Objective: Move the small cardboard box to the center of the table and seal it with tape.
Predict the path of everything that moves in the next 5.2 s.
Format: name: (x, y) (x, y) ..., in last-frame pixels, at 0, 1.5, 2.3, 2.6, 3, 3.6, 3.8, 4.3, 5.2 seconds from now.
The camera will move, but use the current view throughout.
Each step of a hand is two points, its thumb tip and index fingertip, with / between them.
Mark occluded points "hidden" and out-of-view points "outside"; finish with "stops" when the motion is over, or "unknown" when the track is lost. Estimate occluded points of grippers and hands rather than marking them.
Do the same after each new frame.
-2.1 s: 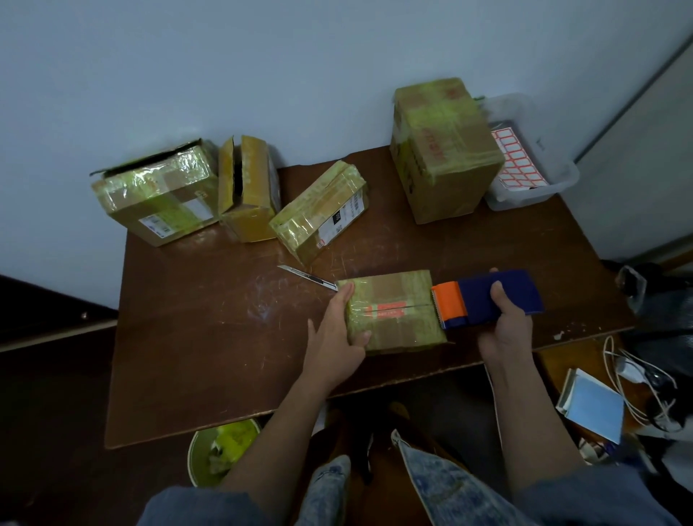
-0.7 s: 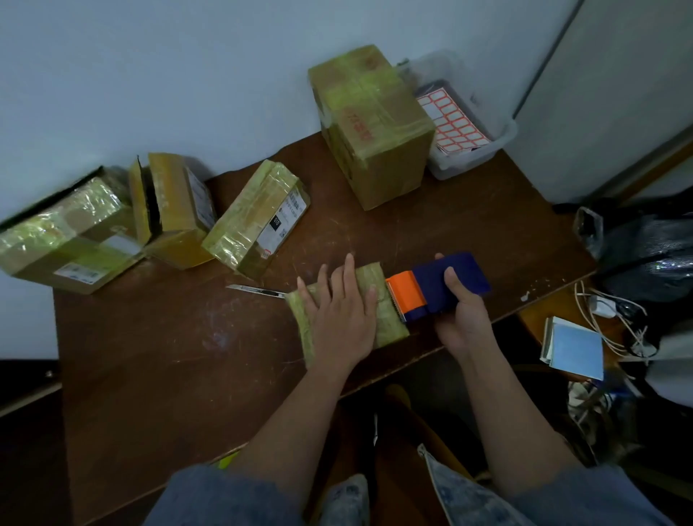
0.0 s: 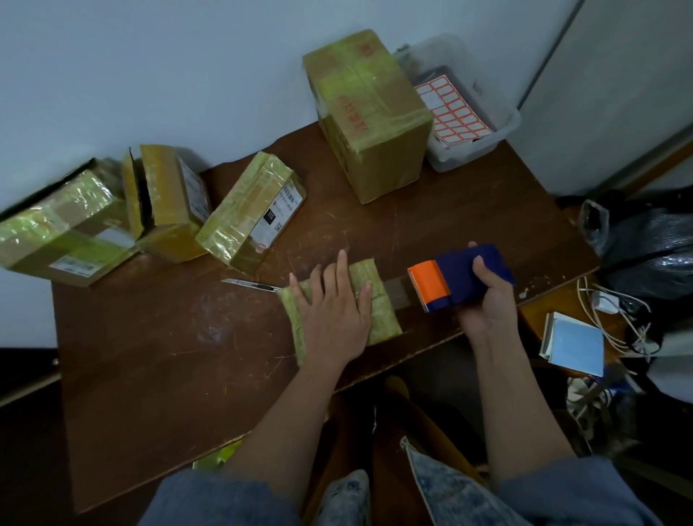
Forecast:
small cardboard box with red mark: (346, 309) (346, 310) (330, 308) (330, 308) (334, 309) (332, 306) (332, 307) (330, 301) (326, 291)
left hand: (365, 280)/(339, 251) (366, 282)/(340, 252) (299, 307)/(270, 299) (296, 305)/(299, 298) (308, 298)/(316, 301) (311, 300)/(287, 290) (315, 300)/(312, 298) (302, 300)/(304, 303) (339, 289)/(293, 245)
right hand: (468, 259)/(473, 249) (453, 280)/(438, 268) (356, 297)/(377, 265) (351, 292)/(386, 264) (354, 284)/(361, 293) (353, 282)/(376, 282) (351, 276)/(353, 285) (321, 293)/(382, 260) (367, 283)/(376, 299)

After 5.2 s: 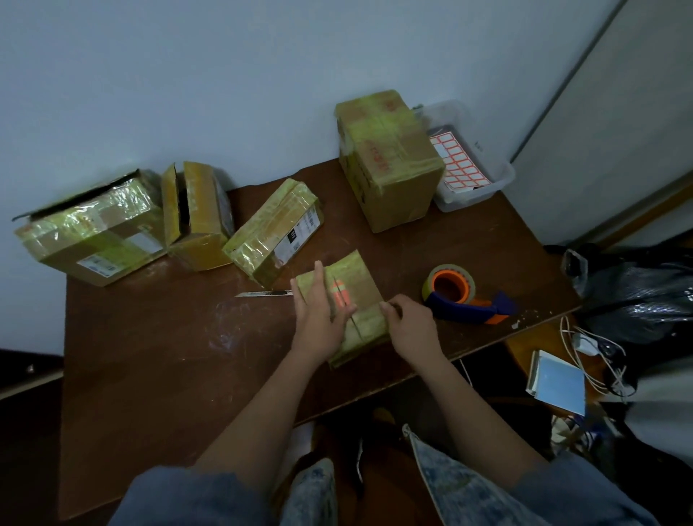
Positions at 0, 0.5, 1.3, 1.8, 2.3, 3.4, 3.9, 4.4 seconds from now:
blue and orange tape dispenser: (461, 297) (462, 294) (438, 290) (418, 299) (413, 300) (434, 295) (437, 295) (445, 304)
left hand: (355, 304)/(316, 261) (357, 301)/(353, 317) (349, 296)/(347, 310) (337, 313)/(343, 311) (368, 339)/(369, 316) (343, 333)/(348, 333) (314, 344)/(317, 346) (314, 345)/(322, 354)
right hand: (381, 301)/(387, 316) (440, 310)/(445, 286) (438, 257)/(442, 262) (439, 263)/(421, 263) (436, 270)/(422, 271) (424, 282)/(443, 265) (418, 288)/(448, 262) (432, 293)/(453, 272)

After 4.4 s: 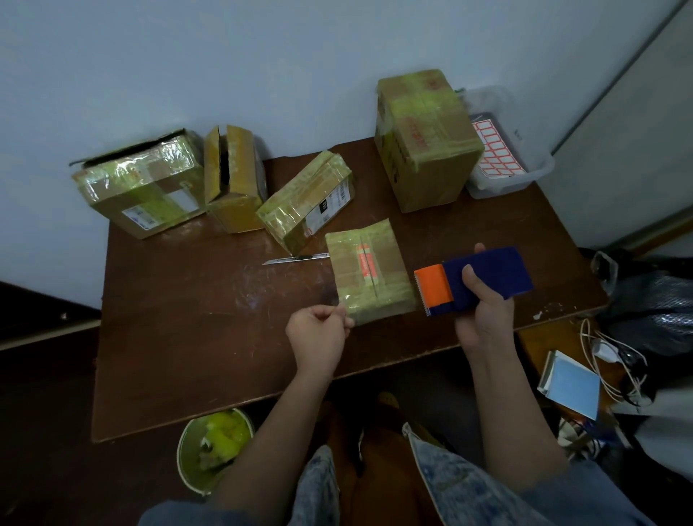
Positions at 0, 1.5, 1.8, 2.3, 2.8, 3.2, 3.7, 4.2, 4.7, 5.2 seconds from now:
small cardboard box with red mark: (369, 272) (369, 272) (369, 272) (369, 272) (384, 268) (382, 265) (383, 262) (384, 263) (389, 264) (382, 271)
blue and orange tape dispenser: (471, 281) (488, 268) (479, 274) (470, 281) (477, 285) (490, 287) (469, 256) (481, 277) (468, 278) (468, 280)
left hand: (339, 307)/(346, 315) (330, 303)/(342, 325) (333, 304)/(344, 321) (335, 301)/(331, 301) (376, 295)/(392, 272) (419, 307)/(422, 274) (416, 305)/(421, 273) (425, 306)/(423, 273) (414, 282)/(411, 251) (366, 308)/(354, 282)
right hand: (461, 267)/(483, 251) (472, 258)/(501, 242) (464, 263)/(491, 249) (454, 270)/(483, 258) (465, 272)/(488, 263) (487, 272)/(504, 261) (447, 259)/(474, 247) (470, 292)/(469, 269) (451, 278)/(447, 279) (420, 283)/(414, 294)

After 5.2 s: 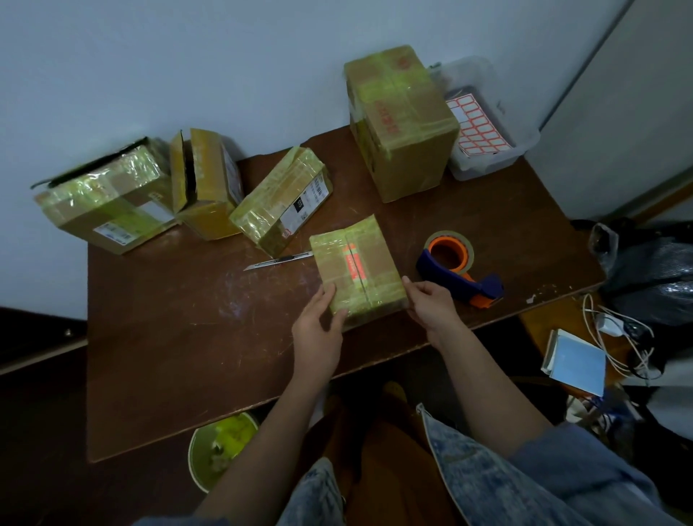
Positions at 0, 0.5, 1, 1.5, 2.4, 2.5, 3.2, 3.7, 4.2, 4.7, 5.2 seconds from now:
left hand: (345, 310)/(331, 284) (340, 309)/(334, 278) (357, 316)/(348, 278) (352, 324)/(351, 287) (336, 314)/(330, 331) (335, 318)/(331, 324) (311, 269)/(320, 260) (317, 274)/(314, 263) (326, 281)/(321, 267) (331, 258)/(320, 248) (328, 251)/(313, 234)
right hand: (402, 278)/(398, 289) (435, 291)/(429, 271) (364, 311)/(380, 255) (376, 308)/(380, 257) (400, 303)/(401, 301) (401, 304)/(402, 302) (396, 252)/(393, 243) (395, 261)/(396, 248) (410, 255)/(390, 253) (369, 248)/(383, 231) (386, 266)/(412, 228)

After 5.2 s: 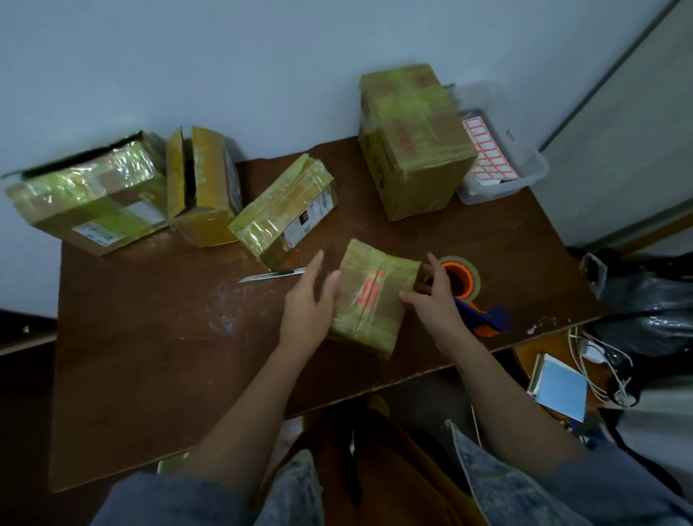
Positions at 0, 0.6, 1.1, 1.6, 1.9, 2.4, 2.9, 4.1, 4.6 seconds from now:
small cardboard box with red mark: (372, 297) (363, 300) (369, 296) (369, 268) (373, 271) stops
blue and orange tape dispenser: (466, 295) (466, 295) (466, 295) (466, 295) (466, 295) (455, 288) (457, 291) (439, 285) (448, 291)
left hand: (338, 273)/(322, 252) (321, 276)/(319, 271) (342, 292)/(314, 262) (346, 296)/(343, 276) (321, 289)/(328, 275) (367, 340)/(366, 345) (326, 332)/(334, 367) (376, 319)/(379, 310) (398, 318)/(412, 306)
right hand: (396, 291)/(423, 253) (392, 298)/(407, 301) (394, 291)/(406, 268) (399, 286)/(401, 278) (445, 283)/(444, 276) (447, 306)/(459, 284) (445, 304)/(451, 301) (442, 241)/(442, 248) (467, 257)/(456, 269)

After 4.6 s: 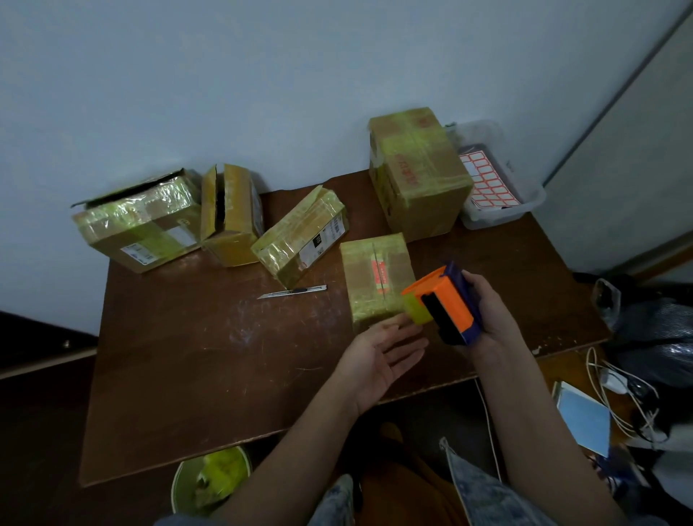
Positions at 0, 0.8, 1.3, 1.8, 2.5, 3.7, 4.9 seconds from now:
blue and orange tape dispenser: (444, 305) (456, 313) (472, 313) (457, 299) (459, 293) (467, 288) (449, 291)
left hand: (397, 328)/(410, 318) (393, 327)/(397, 332) (365, 329)/(370, 338) (348, 313)/(356, 334) (353, 315)/(362, 334) (340, 309)/(346, 336) (334, 315)/(342, 326)
right hand: (458, 272)/(447, 282) (471, 285)/(472, 288) (482, 291)/(496, 295) (432, 299)/(484, 275) (438, 289)/(490, 277) (443, 287)/(502, 272) (426, 293)/(480, 276)

